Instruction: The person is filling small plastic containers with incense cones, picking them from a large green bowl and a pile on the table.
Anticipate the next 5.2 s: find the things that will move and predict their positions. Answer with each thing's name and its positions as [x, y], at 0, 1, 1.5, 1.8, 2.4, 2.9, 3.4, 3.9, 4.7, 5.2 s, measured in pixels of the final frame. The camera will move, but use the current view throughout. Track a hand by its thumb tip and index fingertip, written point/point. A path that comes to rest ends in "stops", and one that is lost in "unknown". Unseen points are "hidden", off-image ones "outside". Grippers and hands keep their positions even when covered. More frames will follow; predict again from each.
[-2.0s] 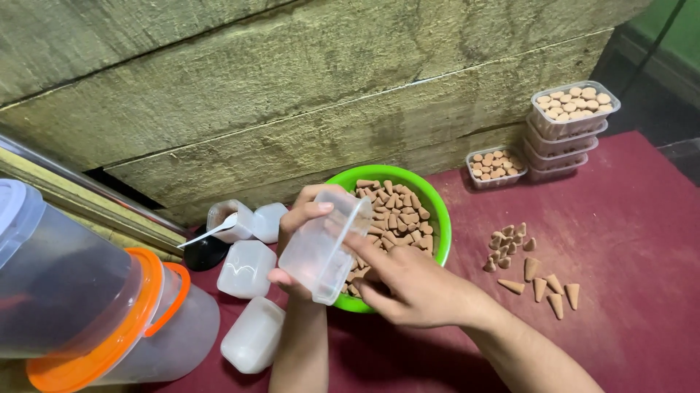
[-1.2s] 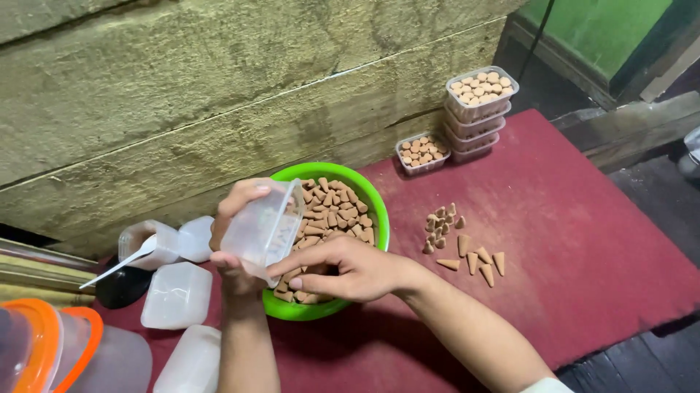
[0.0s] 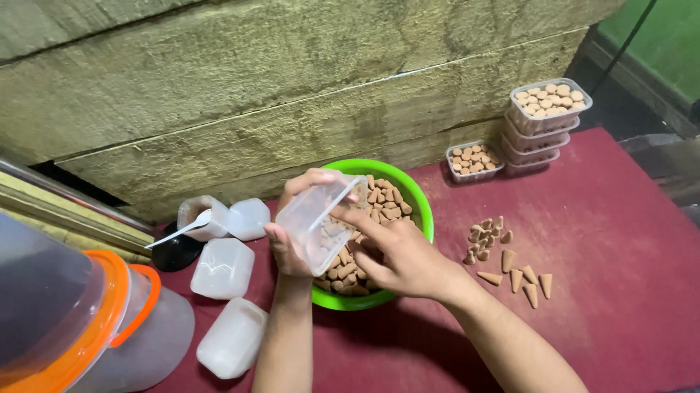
clear rectangular plastic container: [320, 222] [301, 216] [319, 203] [323, 208] [336, 234] [313, 240] [313, 250] [310, 272] [303, 284] [309, 283]
left hand: [256, 229]/[327, 179] [240, 244]/[293, 171] [271, 203]/[319, 167] [266, 187]/[331, 166] [309, 198]/[356, 198] [289, 317]/[278, 204] [281, 282]/[298, 203] [268, 273]/[318, 232] [255, 290]/[314, 244] [255, 280]/[318, 244]
right hand: [357, 252]/[330, 215] [344, 285]/[311, 260] [364, 252]/[338, 236] [378, 234]/[349, 222] [388, 235]/[359, 235] [354, 260]/[330, 266] [332, 293]/[309, 283] [364, 273]/[334, 265] [358, 290]/[329, 269] [357, 298]/[322, 286]

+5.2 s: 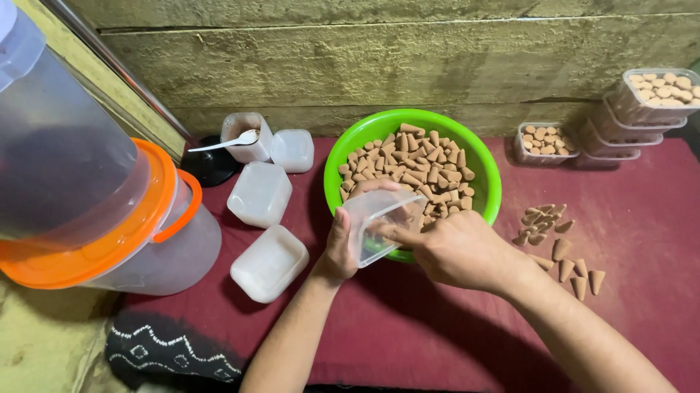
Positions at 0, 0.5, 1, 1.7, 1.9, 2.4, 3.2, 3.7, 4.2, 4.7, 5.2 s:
clear rectangular plastic container: [383, 225] [386, 223] [380, 224] [392, 220] [387, 214] [384, 211] [373, 200] [372, 204] [378, 208] [398, 195] [411, 201]
left hand: [331, 209]/[395, 188] [340, 203]/[405, 185] [337, 227]/[392, 178] [364, 251]/[390, 189] [362, 244]/[385, 181] [364, 247]/[376, 175] [337, 190]/[370, 164] [325, 189]/[378, 167] [334, 222]/[362, 174] [404, 234]/[383, 173] [417, 245]/[385, 177]
right hand: [422, 253]/[385, 233] [435, 232]/[392, 211] [425, 249]/[397, 222] [412, 287]/[375, 256] [437, 257]/[426, 254] [419, 253]/[378, 240] [448, 205]/[454, 211] [418, 233]/[383, 196] [388, 302]/[357, 254] [437, 221]/[419, 212] [475, 217]/[408, 221]

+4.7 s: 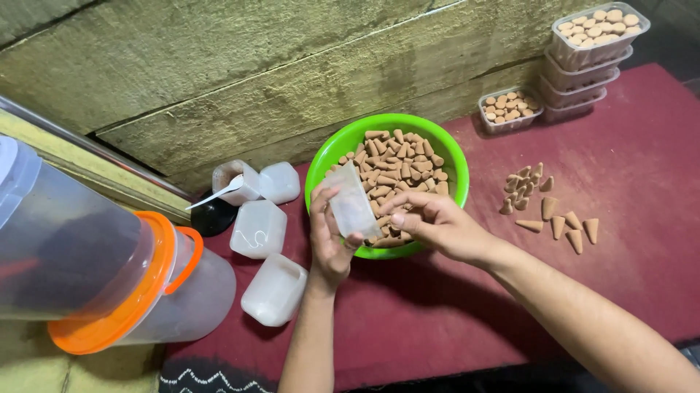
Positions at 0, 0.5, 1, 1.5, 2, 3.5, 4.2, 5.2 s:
clear rectangular plastic container: [350, 203] [368, 205] [390, 213] [377, 199] [383, 211] [338, 224] [440, 264] [524, 276]
left hand: [360, 238]/[336, 187] [385, 243]/[337, 190] [388, 235]/[371, 208] [386, 228]/[364, 200] [379, 221]/[388, 228] [304, 227]/[309, 177] [433, 295]/[406, 252] [516, 308]/[514, 289]
right hand: [392, 218]/[376, 213] [424, 205]/[370, 224] [418, 212]/[377, 210] [407, 201]/[381, 219] [425, 200]/[381, 209] [388, 252]/[345, 229] [503, 320]/[513, 278] [560, 298]/[555, 285]

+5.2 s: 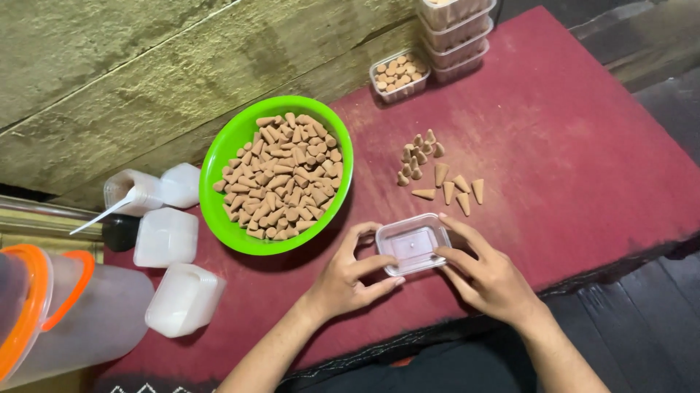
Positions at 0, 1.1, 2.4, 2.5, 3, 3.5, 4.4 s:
brown incense cone: [441, 174] [441, 174] hidden hidden [469, 165] [457, 161] [457, 161]
left hand: [402, 278]/[398, 261] [374, 268]/[378, 244] [351, 268]/[366, 230] [351, 266]/[366, 228] [361, 263]/[371, 227] stops
right hand: [441, 262]/[432, 252] [453, 199]/[442, 174] [429, 191]/[431, 181] [429, 188]/[436, 184] [471, 159]/[465, 153] [472, 168]/[478, 147] [441, 209]/[442, 185]

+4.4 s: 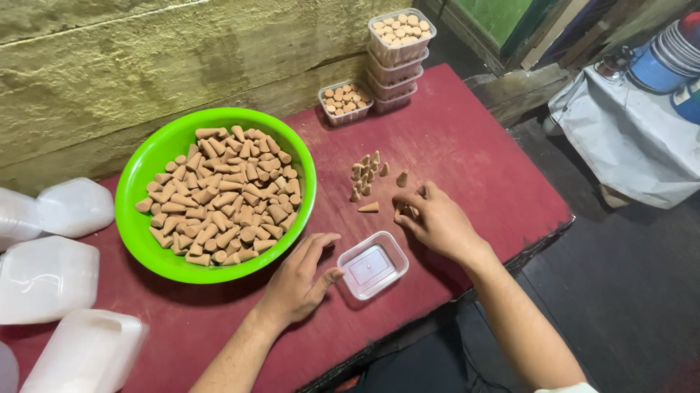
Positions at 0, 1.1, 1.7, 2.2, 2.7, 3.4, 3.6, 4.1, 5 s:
brown incense cone: [399, 209] hidden [371, 230] [349, 255] [361, 250] [375, 245] [378, 243] hidden hidden
brown incense cone: [413, 213] hidden hidden hidden hidden [386, 240] stops
brown incense cone: hidden hidden hidden hidden hidden [427, 237] [426, 238] [408, 260] [331, 257]
brown incense cone: hidden hidden hidden hidden hidden hidden hidden [421, 254] [376, 235]
left hand: [341, 270]/[339, 237] [339, 258]/[336, 233] [347, 262]/[347, 241] [351, 261]/[353, 254] [360, 263]/[364, 257] [375, 255]/[378, 244] [384, 253]/[384, 244] [415, 264]/[422, 252] [337, 267]/[337, 240]
right hand: [396, 219]/[394, 198] [400, 221]/[395, 199] [387, 237]/[374, 228] [381, 256]/[384, 246] [400, 252]/[387, 251] [418, 246]/[420, 233] [428, 250]/[422, 228] [415, 266]/[402, 236] [389, 248]/[386, 239]

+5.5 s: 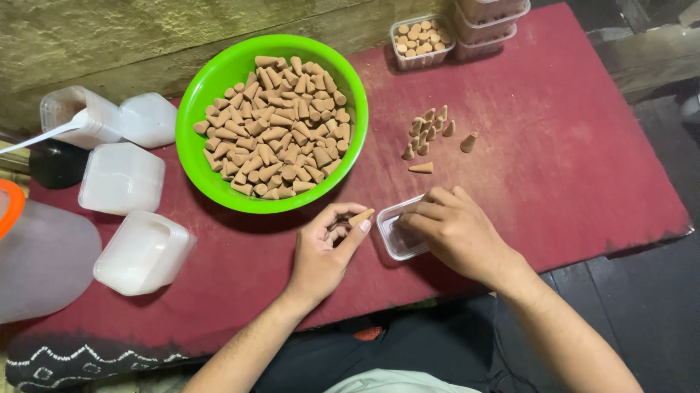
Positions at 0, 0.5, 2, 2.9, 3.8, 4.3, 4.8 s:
brown incense cone: [361, 217] [379, 225] [389, 224] [389, 224] hidden hidden hidden
brown incense cone: hidden hidden hidden hidden [438, 217] [430, 215] [424, 214]
brown incense cone: hidden hidden hidden hidden [447, 227] [444, 217] [442, 210]
left hand: [369, 224]/[370, 209] [386, 232]/[380, 220] [282, 136]/[280, 109] [291, 119]/[283, 104] [444, 236]/[440, 196] [424, 232]/[434, 222] [422, 231]/[425, 228]
right hand: [416, 220]/[409, 225] [406, 222]/[396, 213] [479, 180]/[479, 180] [472, 189]/[475, 182] [449, 225]/[450, 217] [445, 220]/[450, 225] [460, 220]/[453, 212]

